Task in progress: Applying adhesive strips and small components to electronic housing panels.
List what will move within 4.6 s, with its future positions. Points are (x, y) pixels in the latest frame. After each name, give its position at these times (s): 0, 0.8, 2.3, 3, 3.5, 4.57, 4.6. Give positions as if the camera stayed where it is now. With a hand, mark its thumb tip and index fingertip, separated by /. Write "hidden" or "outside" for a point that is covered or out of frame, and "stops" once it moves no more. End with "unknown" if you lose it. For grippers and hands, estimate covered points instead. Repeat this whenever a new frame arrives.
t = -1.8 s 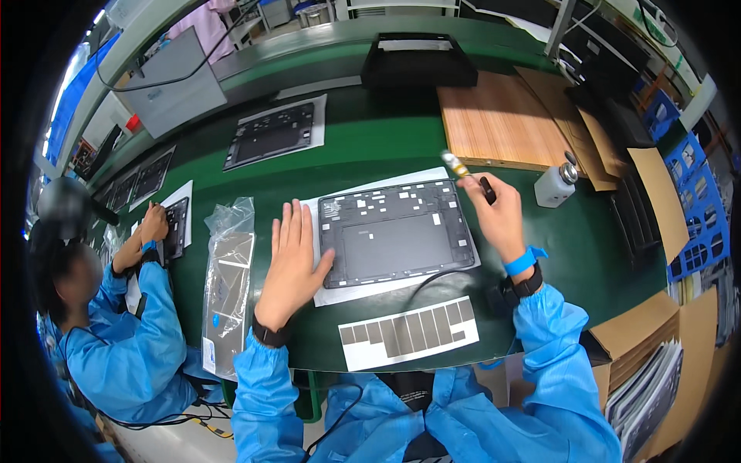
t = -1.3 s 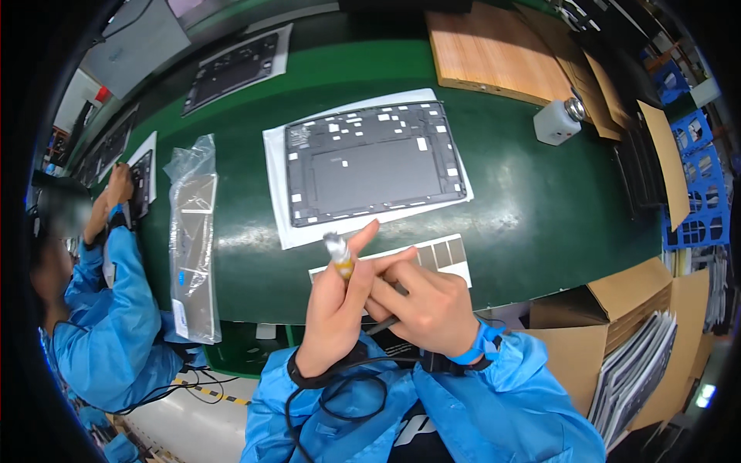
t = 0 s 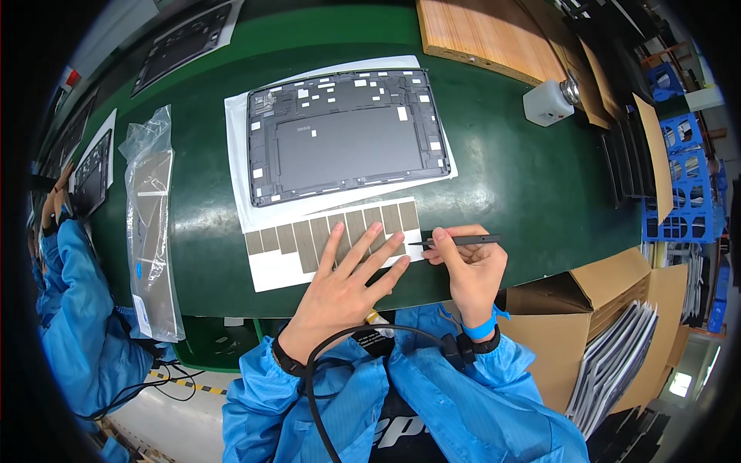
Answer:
black tweezers: (457, 241) (461, 242) (480, 78) (447, 83) (446, 83) (493, 81) (493, 78)
yellow swab tool with white tip: (377, 322) (379, 322) (301, 222) (373, 124) (369, 123) (381, 124) (382, 122)
left hand: (374, 295)/(406, 260) (374, 293)/(405, 260) (304, 202)/(326, 164) (385, 113)/(403, 85) (383, 111)/(402, 81) (380, 112)/(397, 91) (381, 112)/(397, 90)
right hand: (437, 232)/(440, 234) (440, 235)/(442, 235) (456, 65)/(452, 74) (431, 74)/(432, 82) (430, 75)/(431, 83) (477, 62)/(471, 78) (479, 63)/(471, 79)

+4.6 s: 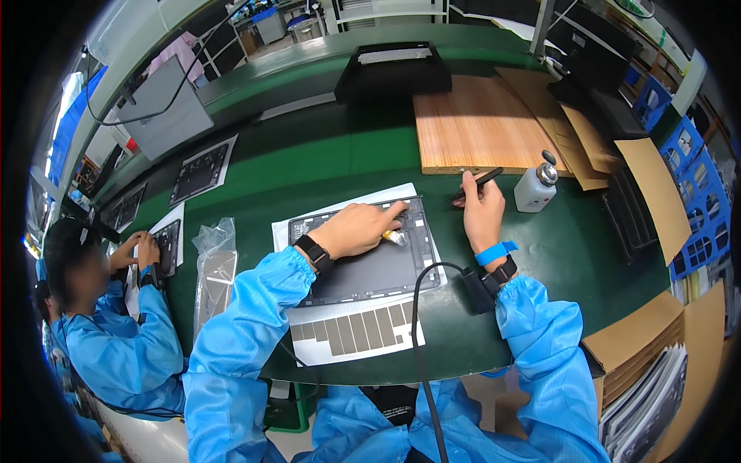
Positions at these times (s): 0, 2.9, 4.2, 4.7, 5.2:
yellow swab tool with white tip: (395, 237) hidden (635, 372) (624, 385) (632, 366)
white sheet of gray adhesive strips: (357, 332) (350, 294) (334, 290) stops
stack of housing panels and white sheets: (644, 399) (644, 399) (645, 412) (637, 413) (628, 397)
left hand: (392, 229)/(404, 208) (337, 356)/(343, 323) (637, 393)/(627, 387) (635, 407)/(614, 392) (641, 388)/(616, 360)

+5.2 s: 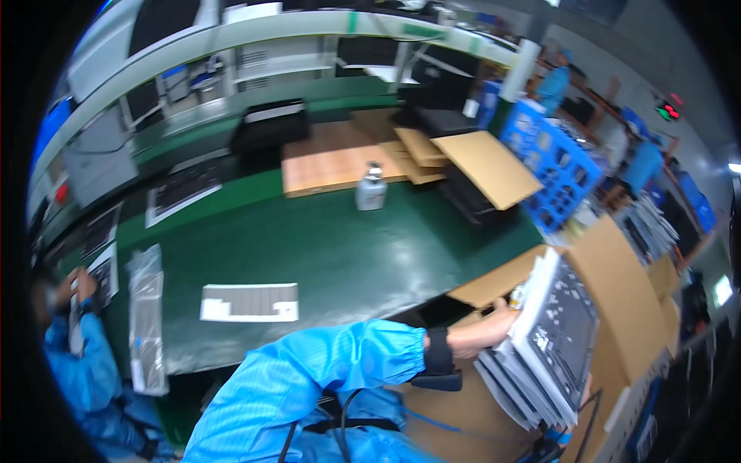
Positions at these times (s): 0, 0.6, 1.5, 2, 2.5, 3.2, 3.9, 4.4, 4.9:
black tweezers: hidden hidden hidden hidden hidden hidden hidden (293, 160) (316, 144)
yellow swab tool with white tip: (515, 299) hidden hidden hidden hidden (253, 350) (225, 212) (131, 244) (146, 245)
white sheet of gray adhesive strips: (249, 302) (249, 302) (249, 302) (263, 298) (278, 293) (275, 310) (254, 310) stops
stack of housing panels and white sheets: (546, 339) (295, 231) (239, 223) (206, 248) stops
white protective sleeve: hidden hidden hidden hidden (645, 418) (654, 411) (375, 151) (210, 211) (225, 208)
dark housing panel: hidden hidden hidden hidden (645, 418) (654, 411) (375, 151) (217, 212) (231, 208)
left hand: (527, 308)/(503, 304) (243, 195)/(261, 196) (175, 162)/(184, 165) (243, 352)/(248, 325) (272, 334)/(274, 308) (259, 337)/(265, 320) (230, 203)/(280, 209) (147, 231)/(157, 217) (160, 230)/(169, 221)
right hand: (573, 389)/(565, 379) (339, 286)/(356, 277) (227, 281)/(242, 278) (541, 386)/(538, 385) (623, 428)/(626, 434) (679, 411)/(687, 404) (515, 88)/(523, 84) (269, 165)/(273, 165) (290, 152)/(283, 160)

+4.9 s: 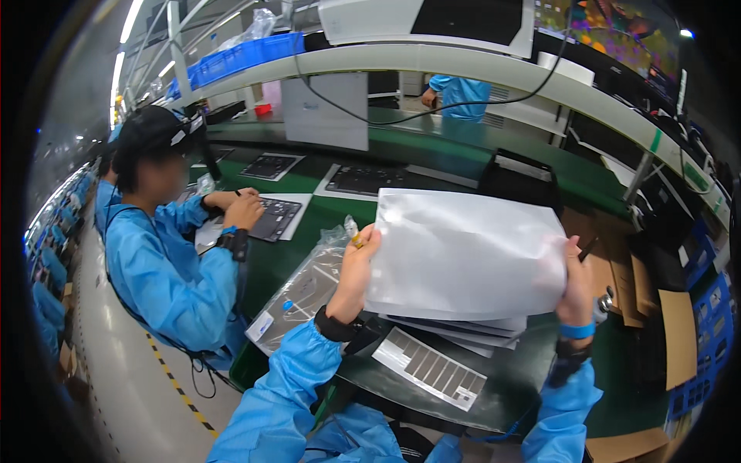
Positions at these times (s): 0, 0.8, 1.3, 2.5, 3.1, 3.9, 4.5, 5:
black tweezers: (586, 250) (582, 254) (603, 293) (540, 254) (494, 357) (630, 317) (633, 315) (640, 307)
yellow swab tool with white tip: (353, 233) (376, 251) (371, 257) (383, 289) (480, 331) (610, 309) (611, 310) (616, 303)
white protective sleeve: (467, 255) (480, 241) (449, 281) (395, 235) stops
dark housing panel: (467, 255) (477, 243) (484, 214) (464, 256) stops
left hand: (380, 230)/(392, 225) (389, 238)/(390, 263) (378, 260)/(382, 260) (402, 282)/(369, 239) (489, 356)/(474, 283) (394, 308)/(406, 275) (394, 309)/(405, 276) (419, 265)/(434, 243)
right hand: (560, 243)/(547, 244) (568, 252)/(565, 250) (563, 240)/(559, 247) (530, 259)/(534, 246) (484, 341)/(483, 326) (614, 315)/(611, 323) (614, 318)/(612, 326) (623, 310)/(621, 320)

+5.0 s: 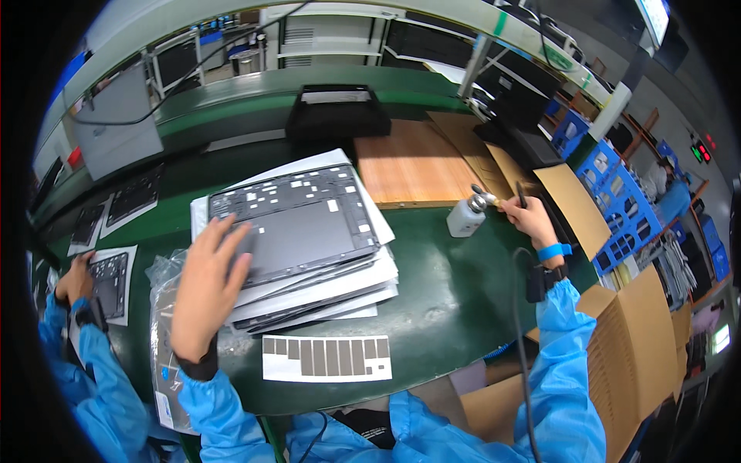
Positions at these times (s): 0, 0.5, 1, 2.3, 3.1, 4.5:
black tweezers: (521, 196) (469, 154) (292, 165) (345, 266) (423, 356) (429, 351)
yellow swab tool with white tip: (491, 200) (434, 160) (269, 189) (278, 286) (370, 405) (367, 398)
left hand: (243, 266)/(246, 230) (272, 275)/(279, 247) (276, 276)/(279, 243) (308, 300)/(307, 254) (345, 397)/(375, 374) (340, 390)/(373, 365)
right hand: (503, 205)/(504, 214) (446, 168)/(449, 180) (278, 186)/(289, 193) (301, 285)/(299, 285) (402, 365)/(407, 354) (410, 354)/(415, 352)

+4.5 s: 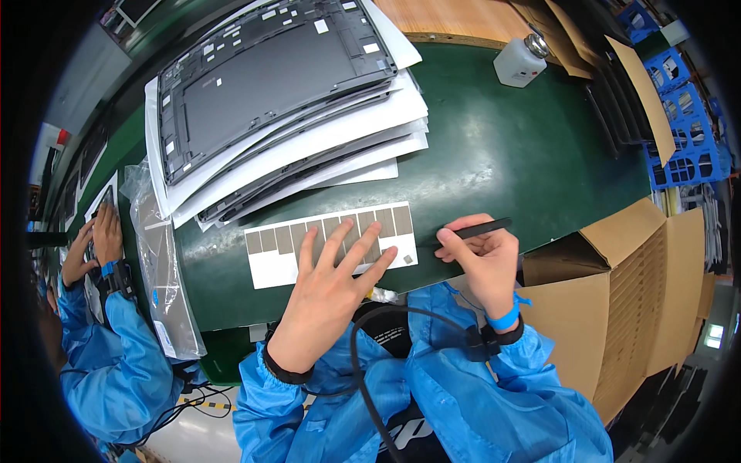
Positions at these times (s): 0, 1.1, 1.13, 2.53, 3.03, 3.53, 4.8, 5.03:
black tweezers: (467, 233) (454, 284) (454, 284) (443, 219) (495, 119) outside outside outside
yellow swab tool with white tip: (381, 295) (382, 299) (382, 299) (386, 303) (362, 301) (297, 36) (304, 42) (307, 41)
left hand: (347, 284)/(390, 249) (339, 286)/(393, 254) (340, 286)/(394, 254) (363, 294)/(398, 262) (340, 287)/(362, 249) (268, 42)/(302, 15) (300, 34)/(318, 12) (296, 37)/(320, 11)
right hand: (441, 234)/(447, 232) (428, 287)/(439, 269) (429, 286)/(439, 268) (423, 233)/(430, 226) (468, 116)/(469, 112) outside stops

